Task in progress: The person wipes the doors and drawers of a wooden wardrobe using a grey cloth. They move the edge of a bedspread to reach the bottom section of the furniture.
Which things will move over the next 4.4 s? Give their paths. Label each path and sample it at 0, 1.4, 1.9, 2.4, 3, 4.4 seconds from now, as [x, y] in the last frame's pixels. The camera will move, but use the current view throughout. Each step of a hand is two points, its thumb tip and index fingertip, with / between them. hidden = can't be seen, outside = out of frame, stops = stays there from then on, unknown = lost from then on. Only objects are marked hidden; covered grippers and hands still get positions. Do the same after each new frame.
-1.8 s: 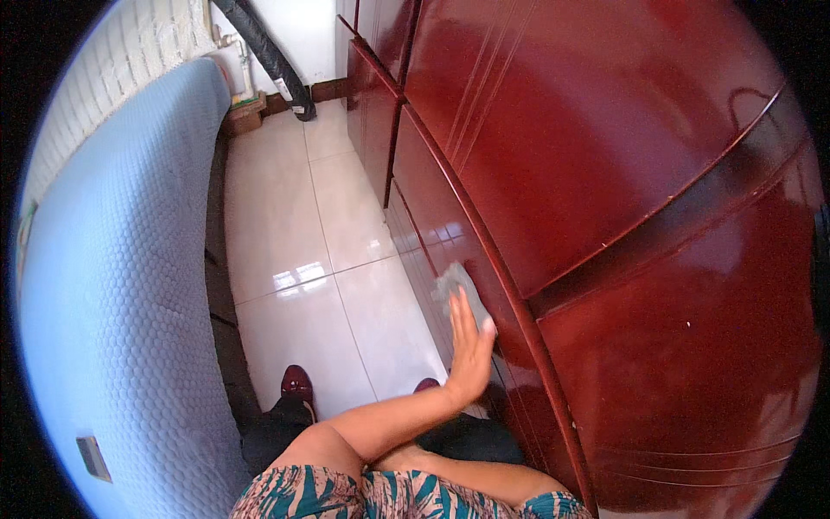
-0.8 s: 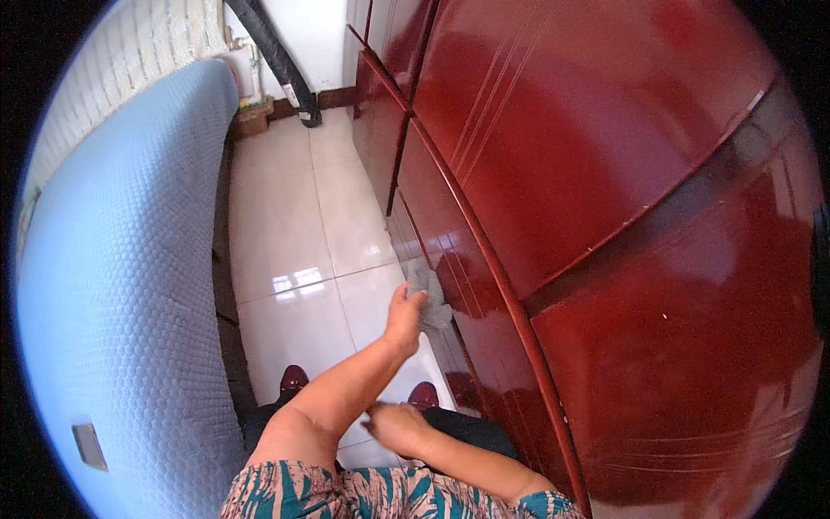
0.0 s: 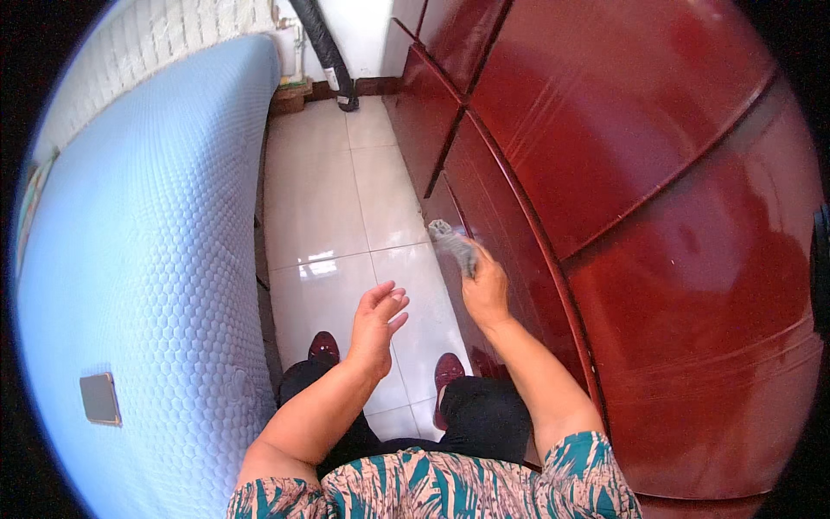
grey cloth: [454, 248] [448, 201] [456, 250] [489, 313] [468, 284] [474, 282]
left hand: [396, 297]/[392, 286] [285, 270]/[304, 259] [306, 259]/[317, 255] [372, 209]/[381, 204] [347, 234]/[350, 225] [323, 285]/[325, 275]
right hand: [460, 268]/[463, 250] [444, 219]/[440, 202] [458, 268]/[450, 255] [488, 343]/[478, 331] [476, 302]/[467, 293] [473, 315]/[471, 302]

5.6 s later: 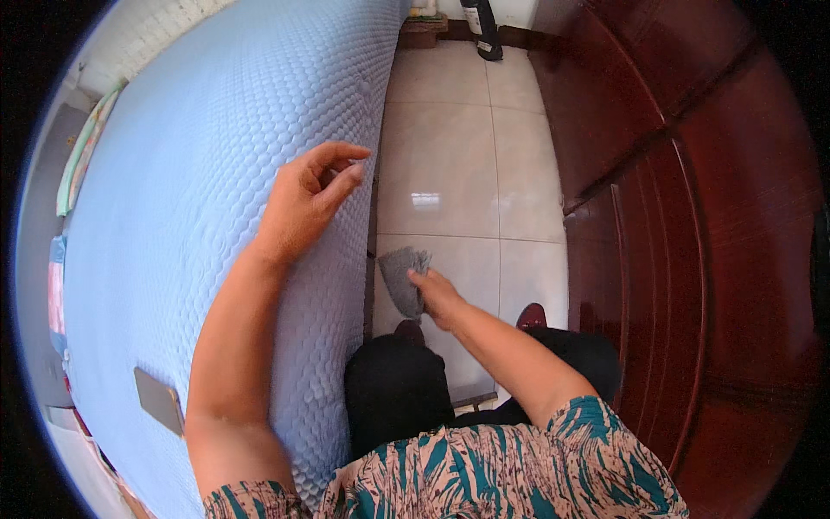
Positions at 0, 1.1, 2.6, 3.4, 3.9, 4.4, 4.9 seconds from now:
grey cloth: [403, 278] [362, 272] [388, 225] [430, 197] [353, 191] [346, 227] [348, 221]
light blue quilted bedspread: [214, 221] [214, 221] [229, 188] [194, 151] [205, 159] [198, 163] [198, 160]
left hand: [359, 169]/[364, 160] [388, 204]/[371, 204] [380, 254]/[387, 203] [290, 243]/[328, 139] [275, 235]/[293, 187] [267, 234]/[283, 189] [277, 231]/[285, 195]
right hand: [409, 269]/[401, 274] [355, 285]/[356, 298] [375, 232]/[354, 232] [428, 200]/[426, 210] [340, 211]/[342, 210] [351, 256]/[344, 231] [355, 87]/[354, 74]

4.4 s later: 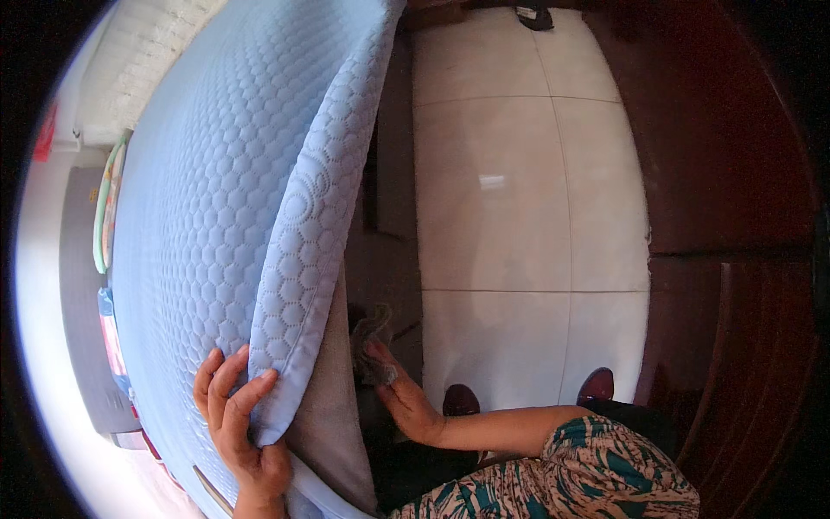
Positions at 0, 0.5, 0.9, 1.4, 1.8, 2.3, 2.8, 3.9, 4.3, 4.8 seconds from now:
grey cloth: [373, 344] [377, 330] [380, 320] [407, 210] [392, 309] [419, 306] [389, 367] [427, 362] [429, 377] [415, 354]
light blue quilted bedspread: [233, 221] [234, 215] [236, 209] [237, 229] [242, 237] [248, 250] [244, 267] [279, 277] [270, 266] [236, 266]
left hand: [265, 426]/[267, 381] [275, 423]/[271, 386] [274, 438]/[274, 387] [280, 423]/[273, 399] [282, 433]/[281, 382] [282, 428]/[276, 386] [282, 420]/[272, 375] [297, 422]/[274, 373] [299, 423]/[279, 378] [288, 407]/[297, 360]
right hand: [381, 379]/[371, 349] [350, 164]/[349, 138] [390, 349]/[383, 328] [404, 227]/[406, 225] [398, 347]/[395, 314] [416, 328]/[421, 322] [389, 407]/[389, 361] [417, 371]/[421, 350] [418, 378]/[422, 352] [402, 366]/[396, 356]

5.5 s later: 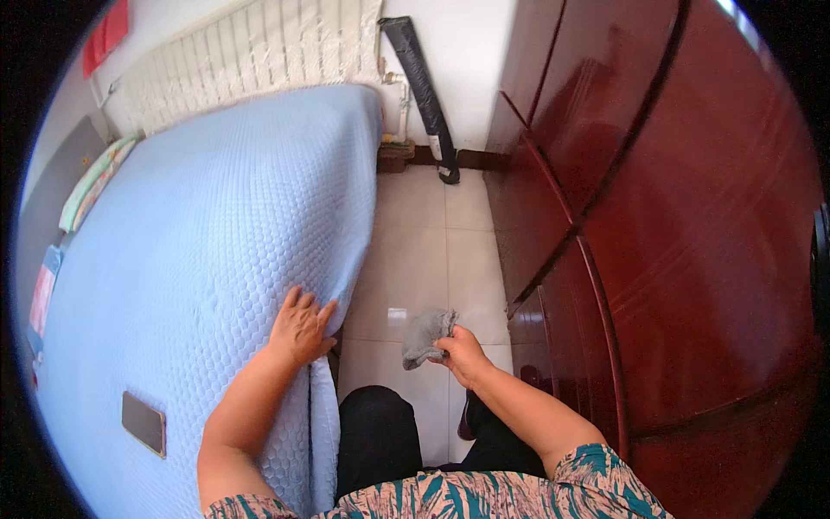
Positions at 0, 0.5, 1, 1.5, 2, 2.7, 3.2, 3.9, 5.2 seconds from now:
grey cloth: [427, 337] [423, 334] [474, 274] [553, 233] [525, 250] [441, 262] [417, 256] hidden [370, 222]
light blue quilted bedspread: [214, 266] [240, 261] [240, 261] [240, 261] [240, 261] [260, 216] [290, 179] [292, 182] [285, 185]
left hand: [331, 336]/[334, 302] [322, 352]/[324, 320] [265, 328]/[266, 304] [261, 328]/[266, 310] [271, 316]/[277, 295] [354, 269]/[354, 266] [370, 170]/[365, 165] [376, 146]/[383, 148] [379, 149]/[381, 150]
right hand: [436, 342]/[430, 332] [432, 340]/[429, 327] [480, 285]/[480, 276] [556, 254]/[557, 248] [528, 259]/[526, 258] [447, 263]/[445, 265] [421, 259]/[419, 261] [363, 199]/[363, 198] [371, 231]/[362, 221]

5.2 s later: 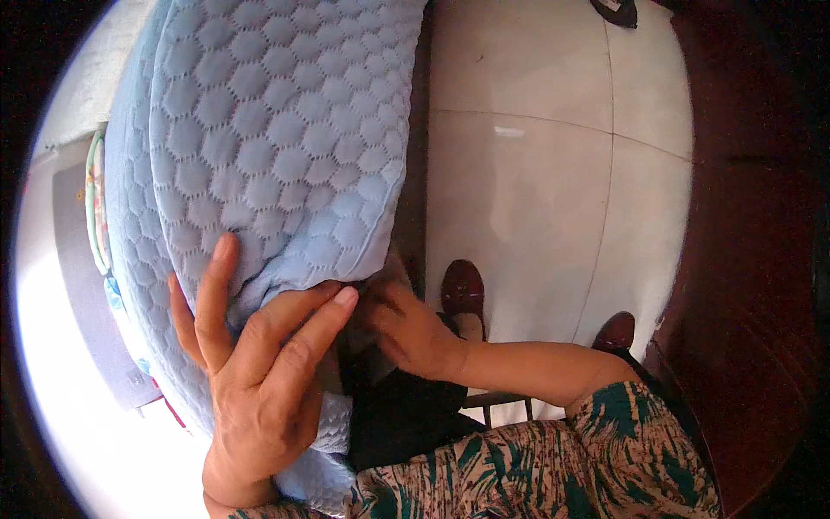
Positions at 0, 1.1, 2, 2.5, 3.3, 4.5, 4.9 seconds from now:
grey cloth: [384, 288] [421, 164] [401, 266] [791, 248] [764, 408] [709, 232] [680, 309]
light blue quilted bedspread: [246, 169] [238, 156] [240, 157] [217, 205] [218, 235] [269, 158] [270, 196]
left hand: [319, 342]/[332, 303] [331, 350]/[348, 317] [301, 342]/[338, 296] [318, 316]/[357, 291] [348, 291]/[387, 272] [310, 335]/[342, 310] [322, 337]/[358, 322]
right hand: [381, 332]/[364, 315] [413, 197]/[411, 168] [422, 291]/[416, 267] [749, 270]/[753, 254] [731, 426]/[755, 395] [696, 265]/[699, 233] [667, 338]/[670, 310]

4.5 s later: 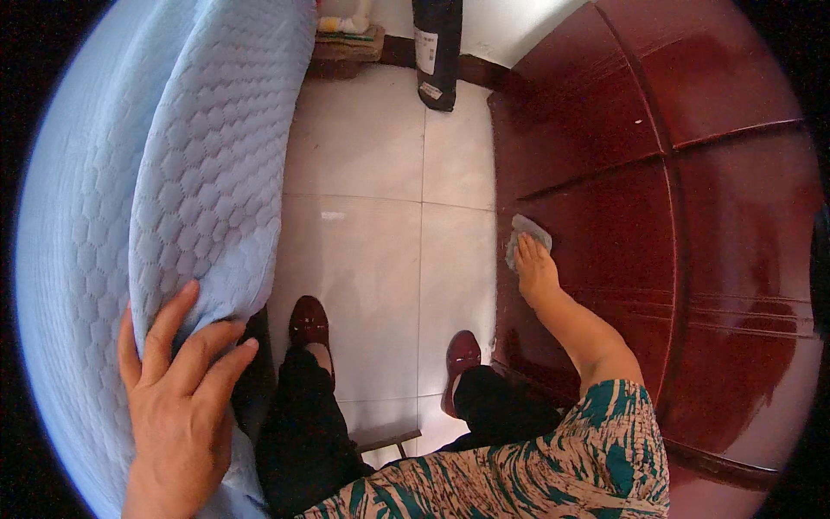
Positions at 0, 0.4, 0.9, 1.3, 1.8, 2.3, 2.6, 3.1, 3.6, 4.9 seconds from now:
grey cloth: [527, 241] [524, 310] [587, 349] [611, 382] [595, 333] [493, 375] [457, 276] [641, 163] [660, 454] hidden
light blue quilted bedspread: [149, 227] [151, 264] [113, 299] [103, 331] [77, 328] stops
left hand: [212, 386]/[238, 352] [220, 396]/[251, 367] [222, 389]/[250, 370] [271, 399]/[258, 354] [268, 407]/[273, 375] [483, 397]/[478, 350] [472, 281]/[455, 260] [624, 202]/[644, 163] [660, 452]/[682, 417] outside
right hand: [523, 271]/[518, 246] [522, 337]/[515, 316] [575, 378]/[575, 348] [592, 405]/[601, 380] [577, 344]/[580, 322] [534, 368]/[521, 339] [468, 349]/[455, 332] [415, 404]/[407, 380] [413, 382]/[409, 356] [429, 395]/[426, 372]

